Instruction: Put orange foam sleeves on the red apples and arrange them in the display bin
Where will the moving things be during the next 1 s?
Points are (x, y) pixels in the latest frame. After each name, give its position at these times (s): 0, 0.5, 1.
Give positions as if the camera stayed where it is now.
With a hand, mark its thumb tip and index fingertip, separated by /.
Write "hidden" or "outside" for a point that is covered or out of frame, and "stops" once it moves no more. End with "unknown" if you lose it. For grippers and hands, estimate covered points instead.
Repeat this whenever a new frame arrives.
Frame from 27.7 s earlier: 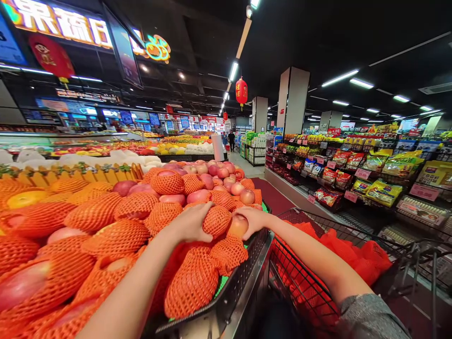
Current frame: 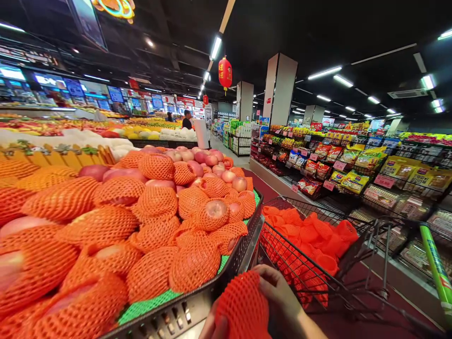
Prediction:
red apple in orange foam sleeve: (242, 307) (235, 307) (229, 324)
right hand: (257, 287)/(253, 287) (263, 281)/(239, 284) outside/(228, 305)

